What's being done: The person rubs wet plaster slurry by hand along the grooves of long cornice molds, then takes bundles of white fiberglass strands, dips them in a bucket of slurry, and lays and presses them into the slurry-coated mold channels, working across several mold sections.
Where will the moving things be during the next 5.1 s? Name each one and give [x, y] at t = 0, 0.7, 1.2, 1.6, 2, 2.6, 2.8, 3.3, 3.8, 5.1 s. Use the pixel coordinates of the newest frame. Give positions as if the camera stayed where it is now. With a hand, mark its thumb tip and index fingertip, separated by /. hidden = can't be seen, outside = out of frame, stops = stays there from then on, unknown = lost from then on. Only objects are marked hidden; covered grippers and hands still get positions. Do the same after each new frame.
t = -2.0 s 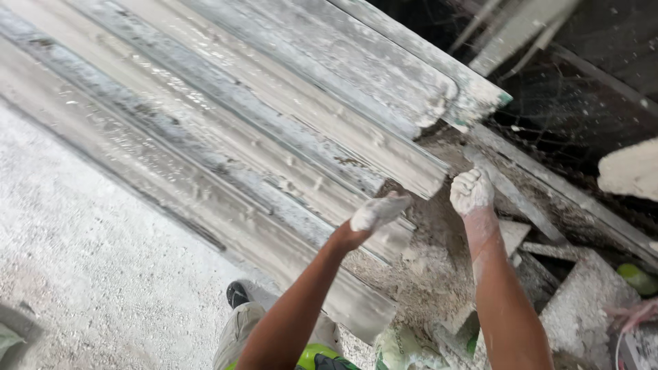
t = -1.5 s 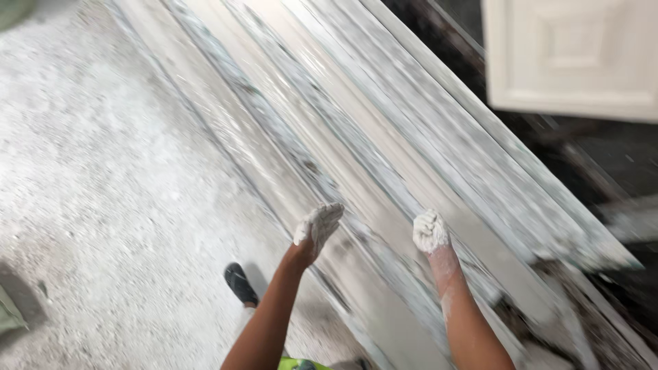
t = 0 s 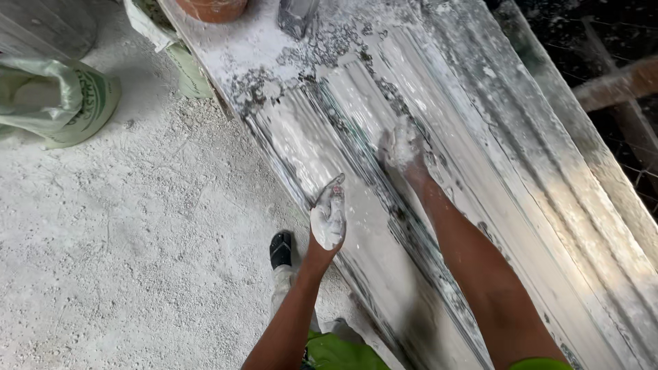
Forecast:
left hand: [340, 202]/[343, 179] [347, 115]/[337, 92] [374, 114]/[362, 98] [419, 183]/[406, 162] [490, 290]/[480, 267] outside outside outside outside outside
right hand: [397, 111]/[384, 127] [398, 8]/[381, 26] [350, 88]/[345, 65] [407, 182]/[398, 156] [474, 291]/[464, 270] outside outside outside outside outside

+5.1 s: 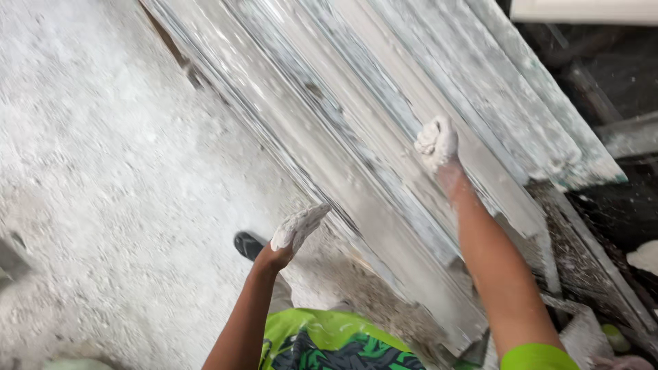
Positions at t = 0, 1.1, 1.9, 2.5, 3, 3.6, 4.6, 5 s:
left hand: [302, 216]/[325, 205] outside outside outside outside outside [342, 172]/[324, 147] [404, 248]/[391, 228]
right hand: [436, 104]/[434, 127] outside outside outside outside outside [325, 153]/[319, 131] [422, 268]/[411, 240]

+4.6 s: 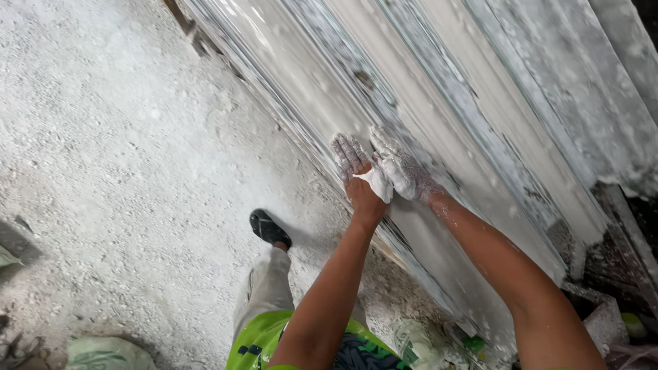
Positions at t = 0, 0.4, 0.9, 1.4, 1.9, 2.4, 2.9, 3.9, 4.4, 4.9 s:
long plaster-coated cornice mold: [344, 128] [344, 128] [344, 128] [344, 128] [344, 128] [324, 146] [330, 145] [317, 138] [317, 133] [338, 141]
left hand: [388, 171]/[369, 142] [448, 253]/[435, 231] [496, 326]/[472, 305] outside outside/[456, 349] [463, 337]/[490, 360] [487, 366]/[475, 345] [460, 308]/[454, 307] [450, 312]/[448, 305] [466, 311]/[455, 309]
right hand: [378, 156]/[367, 124] [473, 280]/[460, 247] [488, 313]/[470, 308] [535, 320]/[532, 336] [535, 280]/[525, 299] [530, 324]/[492, 307] [533, 321]/[519, 312] [486, 293]/[484, 290] [492, 295]/[487, 285] [519, 287]/[508, 284]

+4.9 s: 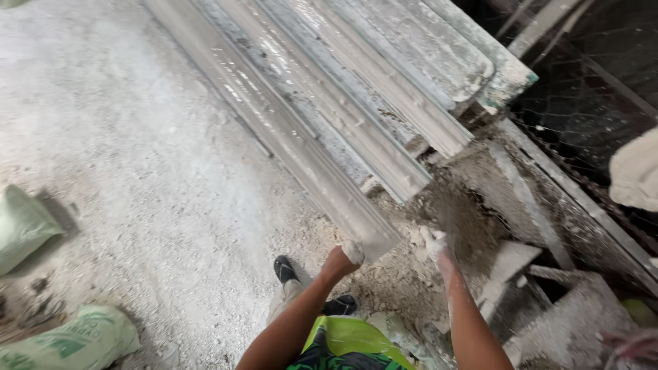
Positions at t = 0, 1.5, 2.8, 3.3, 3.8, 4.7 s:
long plaster-coated cornice mold: [324, 98] [314, 78] [321, 89] [321, 89] [321, 89] hidden
long plaster-coated cornice mold: [380, 74] [380, 74] [378, 33] [373, 38] [394, 75] hidden
left hand: [369, 242]/[364, 247] [422, 187]/[422, 203] [445, 163]/[441, 158] [453, 153]/[450, 166] [397, 284]/[397, 277] outside
right hand: [417, 218]/[412, 220] [476, 167]/[476, 169] [477, 142]/[472, 143] [477, 225]/[475, 219] outside/[480, 369] outside

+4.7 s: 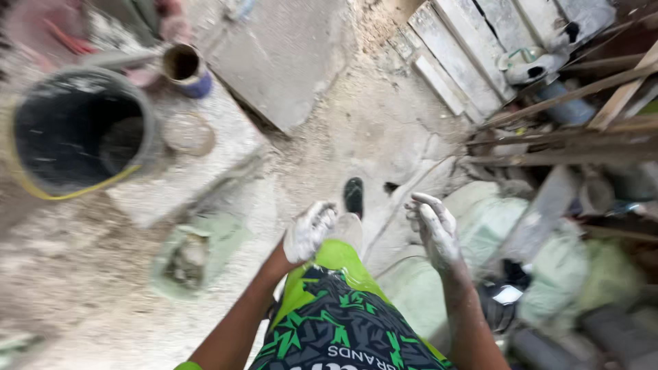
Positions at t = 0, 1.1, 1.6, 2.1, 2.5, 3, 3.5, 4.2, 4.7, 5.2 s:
left hand: [327, 214]/[333, 199] outside outside/[466, 6] [409, 15]/[397, 21] [361, 19]/[353, 23] outside outside outside outside outside
right hand: [427, 207]/[418, 194] outside outside outside/[403, 1] [366, 7]/[357, 14] outside outside outside outside [341, 1]/[345, 6]

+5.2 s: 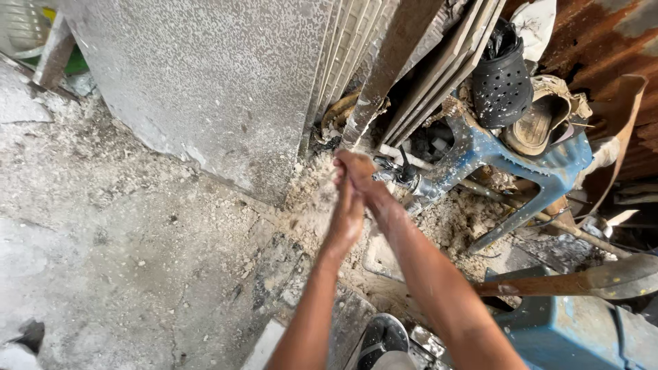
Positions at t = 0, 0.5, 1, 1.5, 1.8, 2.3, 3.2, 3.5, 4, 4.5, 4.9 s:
left hand: [356, 184]/[347, 162] [379, 182]/[368, 178] [366, 156]/[363, 165] [365, 205]/[345, 186] [380, 202]/[359, 193] [353, 166]/[359, 164] [291, 225]/[284, 223] [20, 306]/[40, 307] outside unknown
right hand: [326, 159]/[326, 171] [297, 150]/[295, 161] [332, 192]/[357, 172] [313, 165]/[314, 166] [306, 155]/[307, 166] [337, 181]/[336, 181] [329, 200]/[335, 213] [192, 175]/[241, 146] outside outside unknown

